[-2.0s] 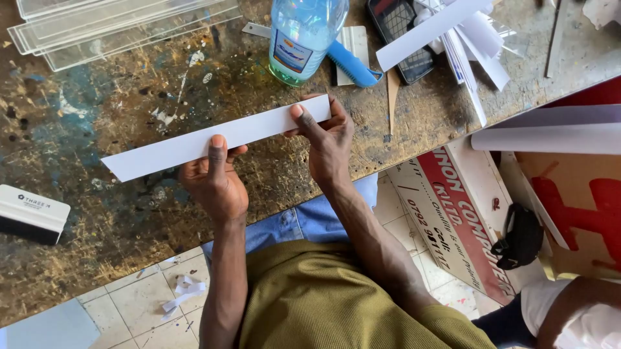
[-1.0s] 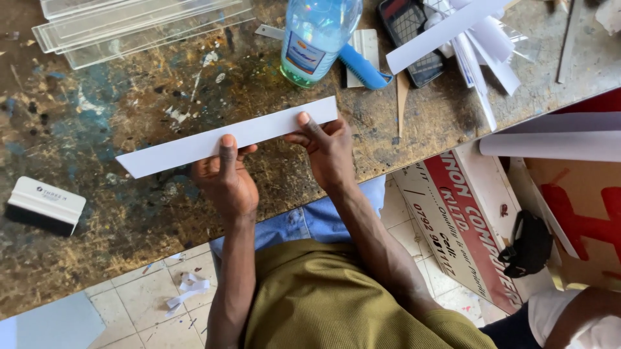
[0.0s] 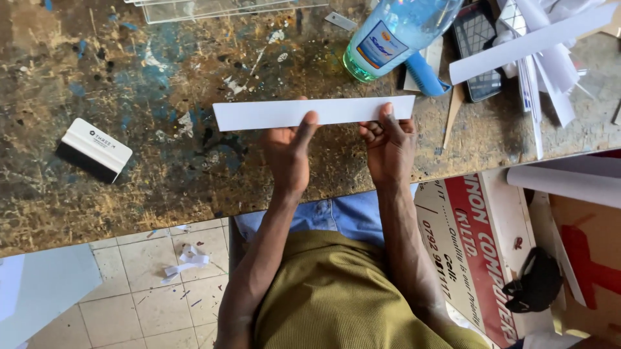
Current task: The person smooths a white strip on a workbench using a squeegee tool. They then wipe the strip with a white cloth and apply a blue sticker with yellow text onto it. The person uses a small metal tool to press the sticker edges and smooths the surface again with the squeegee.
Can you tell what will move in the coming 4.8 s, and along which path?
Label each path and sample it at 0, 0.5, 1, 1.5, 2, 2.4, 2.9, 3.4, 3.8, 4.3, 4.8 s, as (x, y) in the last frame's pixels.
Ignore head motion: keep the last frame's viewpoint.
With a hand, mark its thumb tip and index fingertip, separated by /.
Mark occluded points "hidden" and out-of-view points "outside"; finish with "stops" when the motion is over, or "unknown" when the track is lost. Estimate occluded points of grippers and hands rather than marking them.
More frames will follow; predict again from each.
white strip with slanted end: (314, 112) (305, 115) (308, 113) (317, 93) (312, 78) (291, 85) (262, 85) (85, 111) (99, 117) (273, 123) (280, 126)
clear bottle with green liquid: (398, 34) (398, 34) (398, 34) outside outside stops
white squeegee with logo and black felt edge: (94, 150) (94, 150) (94, 150) (94, 150) (94, 150) (94, 150) (94, 150) (74, 148) (89, 126) (409, 137) (374, 132)
blue-handled utility knife: (423, 74) (423, 74) (423, 74) (423, 74) (423, 74) (383, 51) (350, 55) stops
left hand: (314, 115)/(302, 102) (220, 112)/(228, 113) (216, 107)/(240, 90) (222, 87)/(248, 73) (222, 81)/(240, 66) (194, 95)/(215, 77) (159, 114)/(183, 90) (21, 213)/(24, 178) (27, 217)/(32, 181) (179, 141)/(207, 118) (198, 149)/(180, 128)
right hand: (389, 109)/(387, 109) (383, 111)/(395, 100) (398, 85)/(429, 53) (399, 23)/outside (444, 15)/outside (367, 93)/(393, 47) (398, 56)/(396, 51) (79, 162)/(85, 125) (105, 160)/(100, 138) (398, 135)/(408, 125) (364, 132)/(376, 120)

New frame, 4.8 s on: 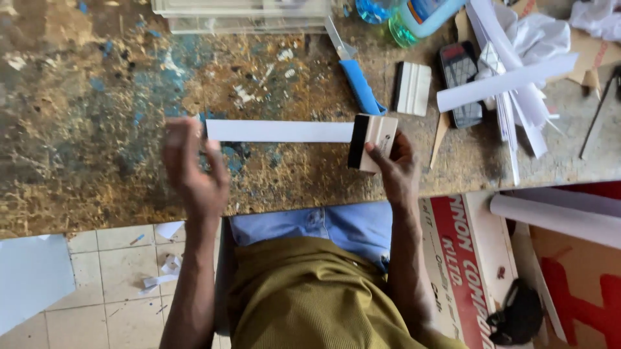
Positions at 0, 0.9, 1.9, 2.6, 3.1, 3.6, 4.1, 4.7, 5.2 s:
white squeegee with logo and black felt edge: (373, 143) (322, 127) (382, 136) (407, 148) (367, 72) (351, 98) (386, 143) (385, 161) (379, 148)
left hand: (212, 141)/(198, 120) (258, 148)/(255, 127) (259, 150)/(257, 128) (261, 149)/(257, 130) (355, 104)/(353, 113) (286, 28)/(298, 44) (306, 143)/(313, 131) (336, 150)/(347, 135) (307, 147)/(306, 138)
right hand: (364, 141)/(375, 132) (313, 129)/(325, 96) (378, 131)/(390, 106) (399, 141)/(419, 115) (372, 64)/(380, 50) (348, 94)/(352, 80) (388, 135)/(387, 111) (388, 155)/(390, 133) (379, 137)/(380, 118)

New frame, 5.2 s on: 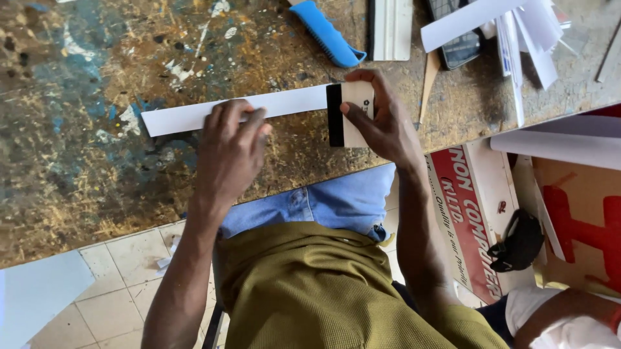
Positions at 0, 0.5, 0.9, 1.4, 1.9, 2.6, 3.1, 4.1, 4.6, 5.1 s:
white squeegee with logo and black felt edge: (351, 114) (273, 105) (182, 118) (191, 117) (110, 152) (292, 111) (344, 129) (396, 104) stops
left hand: (266, 126)/(264, 115) (138, 133)/(140, 123) (138, 134)/(124, 118) (136, 134)/(110, 111) (86, 187)/(121, 203) (45, 94)/outside (277, 120)/(275, 100) (223, 68)/outside (349, 66)/outside (287, 64)/(316, 25)
right hand: (347, 104)/(347, 78) (255, 101)/(256, 77) (162, 111)/(149, 92) (167, 112)/(162, 90) (76, 147)/(85, 107) (277, 95)/(285, 80) (339, 124)/(354, 97) (262, 61)/outside (301, 41)/(295, 47) (318, 37)/outside

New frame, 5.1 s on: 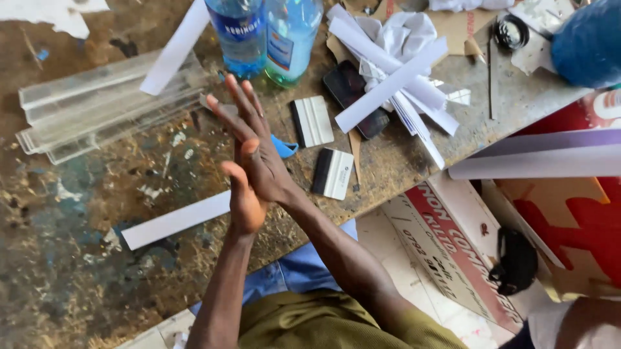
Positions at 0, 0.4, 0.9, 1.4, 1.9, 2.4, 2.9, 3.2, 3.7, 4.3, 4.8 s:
blue-handled utility knife: (278, 145) (278, 145) (278, 145) (278, 145) (278, 145) (278, 145) (278, 145) (268, 137) (249, 123) (297, 111) (287, 146)
large white cloth: (403, 41) (403, 41) (429, 7) outside (522, 105) (308, 150) (293, 138) (304, 146) (294, 147) (276, 151) (276, 158)
left hand: (228, 171)/(249, 135) (317, 116)/(324, 84) (356, 83)/(362, 74) (375, 88)/(380, 65) (385, 83)/(381, 69) (160, 100)/(79, 47) (183, 141)/(121, 108) (250, 150)/(201, 96) (209, 160)/(176, 120) (229, 155)/(183, 103) (234, 148)/(201, 90)
right hand: (231, 161)/(210, 109) (339, 88)/(331, 83) outside (533, 23)/(540, 22) (598, 131)/(608, 96) (422, 112)/(428, 93) (408, 112)/(431, 105) (259, 165)/(261, 129) (258, 134)/(259, 119) (300, 128)/(291, 117) (304, 153)/(284, 141)

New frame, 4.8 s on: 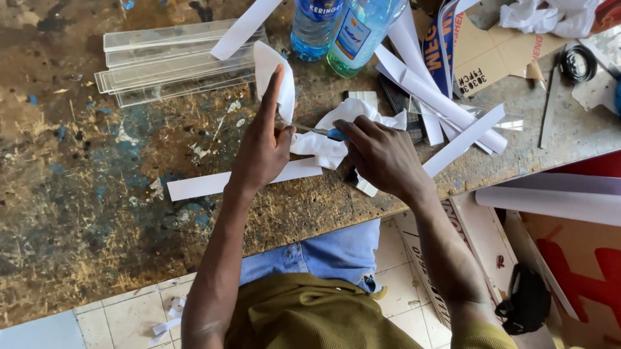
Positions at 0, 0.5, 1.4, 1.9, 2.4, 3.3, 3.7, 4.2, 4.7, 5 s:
blue-handled utility knife: (335, 134) (322, 126) (308, 119) (343, 120) (333, 109) (517, 49) (511, 44) (437, 92) stops
large white cloth: (330, 141) (333, 140) (358, 131) (344, 145) (342, 144) (406, 96) (477, 30) (484, 70) stops
small white cloth piece: hidden hidden hidden (266, 90) (226, 97) (294, 65) (321, 95) (311, 84) (298, 102) (257, 116)
left hand: (289, 124)/(277, 63) (292, 129)/(304, 78) (288, 121)/(312, 106) (272, 117)/(283, 108) (243, 131)/(243, 116) (290, 86)/(277, 62) (316, 94)/(310, 76) (323, 115)/(291, 63) (302, 158)/(274, 93) (287, 151)/(278, 120)
right hand: (352, 143)/(336, 128) (345, 132)/(326, 119) (329, 127)/(313, 119) (357, 122)/(347, 115) (348, 119)/(337, 108) (467, 53)/(492, 45) (483, 47)/(501, 38) (416, 93)/(419, 78) (300, 121)/(293, 99) (279, 150)/(270, 119)

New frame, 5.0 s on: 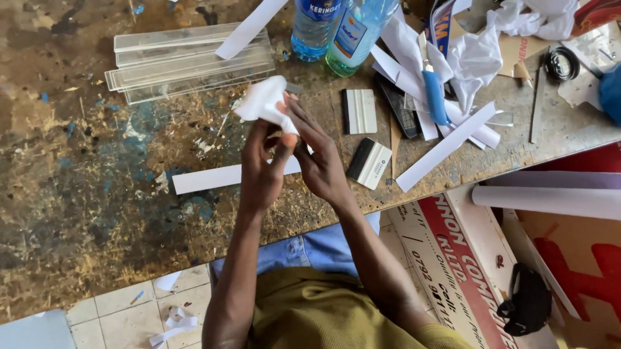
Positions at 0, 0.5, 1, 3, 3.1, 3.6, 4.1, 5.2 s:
white strip with slanted end: (237, 174) (237, 174) (237, 174) (237, 174) (237, 174) (237, 174) (237, 174) (250, 169)
small white cloth piece: (266, 103) (287, 135) (273, 125) (252, 133) (274, 116) (259, 116) (281, 114) (428, 85)
left hand: (294, 135)/(285, 109) (258, 131)/(256, 125) (225, 140)/(253, 97) (264, 150)/(290, 101) (278, 144)/(288, 96) (253, 133)/(266, 107) (275, 134)/(297, 113) (290, 170)/(279, 150)
right hand: (286, 136)/(278, 106) (302, 135)/(284, 121) (276, 156)/(266, 133) (322, 130)/(311, 123) (328, 120)/(299, 110) (319, 137)/(291, 98) (334, 162)/(304, 132) (312, 162)/(314, 145)

